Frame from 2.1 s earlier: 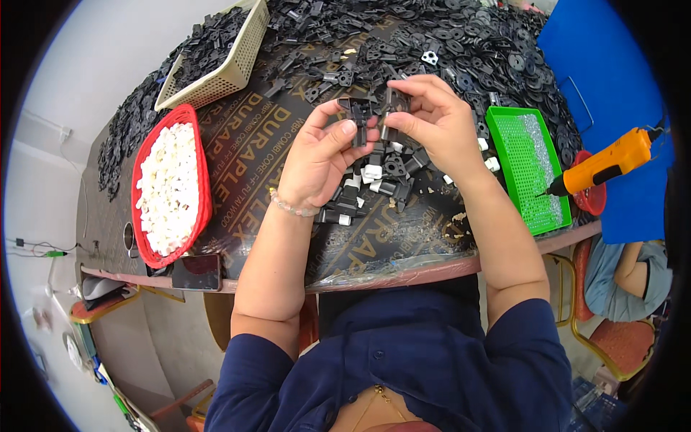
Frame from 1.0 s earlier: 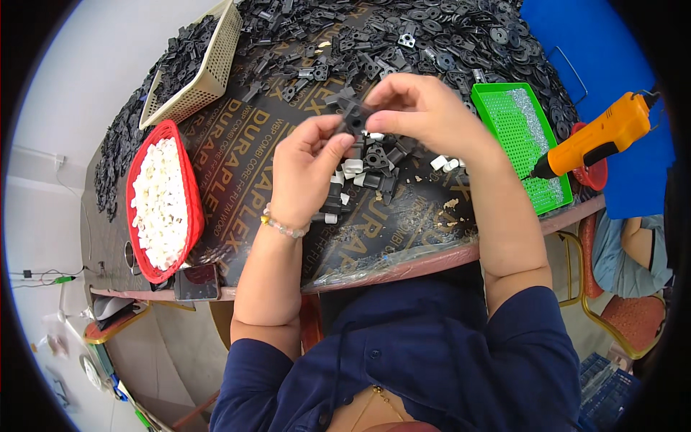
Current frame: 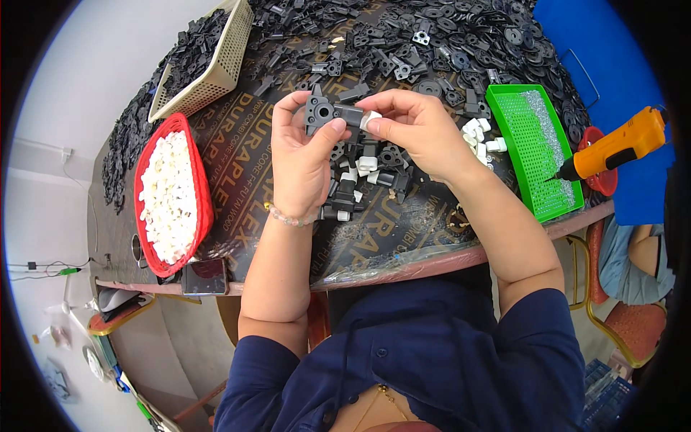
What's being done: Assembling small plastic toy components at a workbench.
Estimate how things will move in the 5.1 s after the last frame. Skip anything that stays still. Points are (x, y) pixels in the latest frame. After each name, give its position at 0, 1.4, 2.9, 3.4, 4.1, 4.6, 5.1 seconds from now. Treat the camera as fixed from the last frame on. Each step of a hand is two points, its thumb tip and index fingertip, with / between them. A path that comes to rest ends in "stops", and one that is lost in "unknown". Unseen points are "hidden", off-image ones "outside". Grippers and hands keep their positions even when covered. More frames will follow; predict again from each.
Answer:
black plastic bracket: (336, 116) (325, 162) hidden hidden hidden hidden hidden
black plastic plate with holes: (326, 112) (325, 158) hidden hidden hidden hidden hidden
white plastic cap: (370, 121) (321, 178) hidden hidden hidden hidden hidden
black plastic bracket: hidden hidden (366, 128) (362, 124) (364, 124) (369, 129) (314, 107)
black plastic plate with holes: hidden hidden (372, 99) (377, 128) (375, 121) (380, 122) (302, 103)
left hand: (339, 121)/(310, 90) (317, 111)/(309, 98) (354, 129)/(360, 102) (352, 130)/(356, 106) (367, 138)/(375, 110) (367, 144)/(362, 129) (318, 114)/(319, 105)
right hand: (368, 124)/(361, 108) (330, 147)/(324, 100) (382, 121)/(367, 91) (378, 164)/(369, 87) (370, 158)/(371, 99) (388, 120)/(389, 118) (464, 127)/(462, 125)

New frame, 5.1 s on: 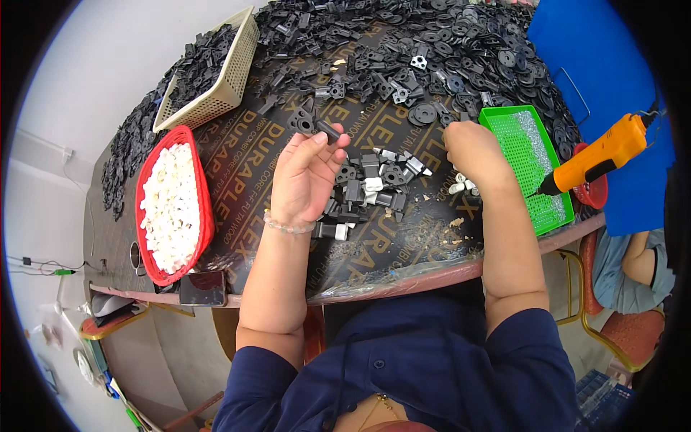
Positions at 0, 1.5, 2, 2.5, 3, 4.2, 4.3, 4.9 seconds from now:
pile of black and white assemblies: (367, 190) (367, 190) (358, 188) (271, 187) (246, 184) stops
black plastic bracket: (317, 127) (390, 134) hidden hidden hidden hidden hidden hidden
black plastic plate with holes: (306, 123) (386, 124) hidden hidden hidden hidden hidden hidden
black plastic bracket: hidden hidden hidden hidden hidden (334, 95) (329, 98) (319, 133)
left hand: (321, 134)/(322, 126) (356, 162)/(303, 95) (339, 240)/(342, 154) (274, 228)/(252, 160) (328, 161)/(305, 109) (331, 105)/(320, 96) (326, 105)/(317, 99) (291, 122)/(325, 117)
right hand: (457, 147)/(456, 145) (380, 177)/(377, 107) (408, 203)/(378, 140) (308, 201)/(280, 147) (256, 107)/(251, 76) (466, 152)/(468, 137) (461, 153)/(464, 138) (416, 121)/(415, 101)

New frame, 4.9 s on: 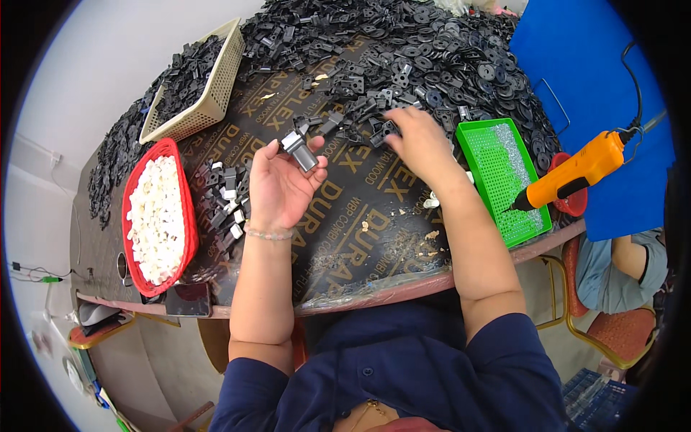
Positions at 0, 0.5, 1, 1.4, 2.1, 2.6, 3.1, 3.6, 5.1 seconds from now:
black plastic bracket: (299, 151) (317, 160) (317, 156) (307, 160) (358, 167) (334, 152) (325, 157) (330, 160) (340, 166)
flat black plastic piece: hidden hidden (404, 79) (337, 125) (130, 82) hidden hidden hidden hidden
black plastic plate with holes: hidden hidden hidden hidden hidden hidden (404, 119) (353, 134) (347, 157)
left hand: (272, 141)/(305, 136) (303, 147)/(314, 153) (316, 149)/(319, 143) (309, 150)/(302, 145) (359, 164)/(360, 147) (335, 159)/(324, 137) (318, 160)/(316, 140) (322, 163)/(323, 151) (355, 177)/(352, 149)
right hand: (394, 137)/(394, 117) (392, 137)/(396, 102) (402, 89)/(401, 65) (344, 134)/(342, 120) (130, 38)/(154, 39) (417, 82)/(419, 76) (400, 129)/(404, 114) (357, 161)/(353, 115) (355, 156)/(345, 143)

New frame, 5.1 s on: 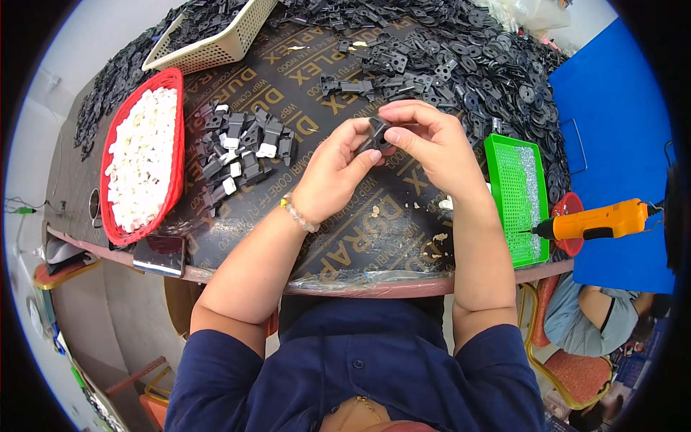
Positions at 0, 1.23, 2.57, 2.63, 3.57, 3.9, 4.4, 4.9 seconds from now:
black plastic bracket: (369, 140) (342, 121) hidden hidden hidden hidden hidden hidden
black plastic plate with holes: (379, 133) (333, 116) hidden hidden hidden hidden hidden hidden
black plastic bracket: hidden hidden hidden hidden (351, 116) (357, 120) (365, 132) (364, 129)
black plastic plate with holes: hidden hidden hidden hidden (362, 108) (383, 121) (386, 149) (377, 125)
left hand: (381, 156)/(385, 126) (350, 126)/(335, 107) (327, 122)/(347, 121) (330, 122)/(347, 119) (357, 128)/(354, 117) (341, 118)/(340, 121) (359, 141)/(356, 133) (355, 137)/(365, 119)
right hand: (390, 134)/(382, 117) (374, 128)/(368, 117) (369, 82)/(367, 63) (400, 85)/(396, 66) (369, 123)/(377, 117) (402, 133)/(405, 130) (382, 161)/(388, 139) (370, 163)/(374, 103)

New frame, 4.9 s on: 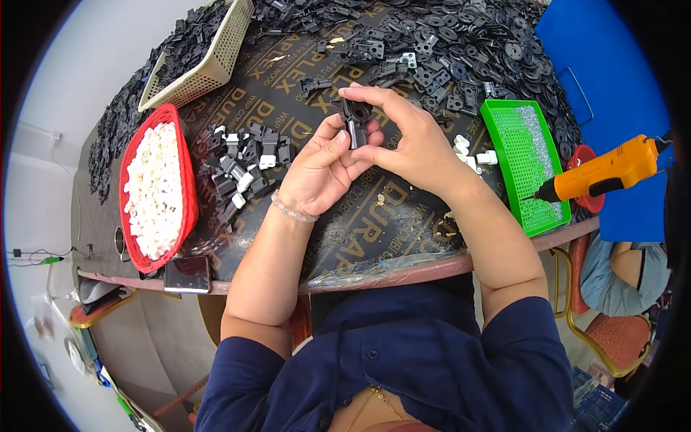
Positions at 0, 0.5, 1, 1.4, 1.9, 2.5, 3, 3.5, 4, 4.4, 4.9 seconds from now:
black plastic bracket: (350, 123) (364, 132) (345, 115) (330, 122) (340, 122) (344, 120) (210, 144) hidden hidden hidden hidden
black plastic plate with holes: (358, 117) (371, 124) (341, 105) (325, 114) (328, 118) (340, 114) (209, 137) hidden hidden hidden hidden
white plastic cap: hidden hidden hidden hidden (391, 116) (358, 138) (208, 162) (215, 179) (215, 179) hidden hidden
black plastic bracket: hidden hidden hidden hidden hidden hidden hidden hidden (305, 127) (336, 120) (364, 135)
black plastic plate with holes: hidden hidden hidden hidden hidden hidden hidden hidden hidden (392, 70) (377, 126)
left hand: (342, 132)/(349, 114) (369, 146)/(364, 128) (343, 125)/(345, 121) (330, 125)/(323, 109) (344, 128)/(331, 108) (342, 131)/(341, 101) (288, 126)/(316, 121) (287, 123)/(312, 111) (316, 124)/(299, 110) (338, 120)/(332, 105) (356, 133)/(362, 115)
right hand: (360, 154)/(350, 96) (383, 126)/(383, 112) (454, 130)/(461, 119) (458, 133)/(459, 117) (394, 122)/(394, 115) (354, 138)/(350, 108) (210, 172)/(214, 124) (218, 163)/(222, 130) (314, 93)/(315, 72) (394, 70)/(394, 53) (390, 157)/(379, 108)

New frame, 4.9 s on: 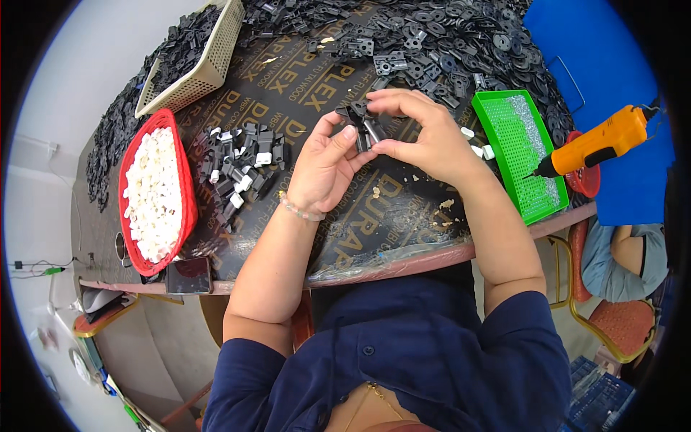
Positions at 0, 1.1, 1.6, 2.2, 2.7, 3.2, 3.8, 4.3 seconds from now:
black plastic bracket: (356, 130) (375, 147) (338, 117) (342, 122) (345, 126) (327, 123) (230, 119) hidden
black plastic plate with holes: (368, 120) (384, 143) (330, 106) (329, 121) (332, 126) (319, 126) (230, 110) hidden
white plastic cap: hidden hidden (453, 131) (378, 122) (371, 129) (346, 113) (230, 136) hidden
left hand: (348, 128)/(353, 111) (379, 161)/(371, 149) (336, 125)/(331, 106) (348, 129)/(324, 102) (353, 134)/(327, 105) (309, 112)/(343, 104) (249, 116)/(288, 92) (278, 122)/(312, 111)
right hand: (383, 150)/(370, 103) (387, 133)/(381, 109) (464, 135)/(461, 122) (379, 121)/(374, 110) (373, 132)/(367, 115) (349, 139)/(330, 94) (230, 152)/(229, 97) (381, 63)/(369, 58)

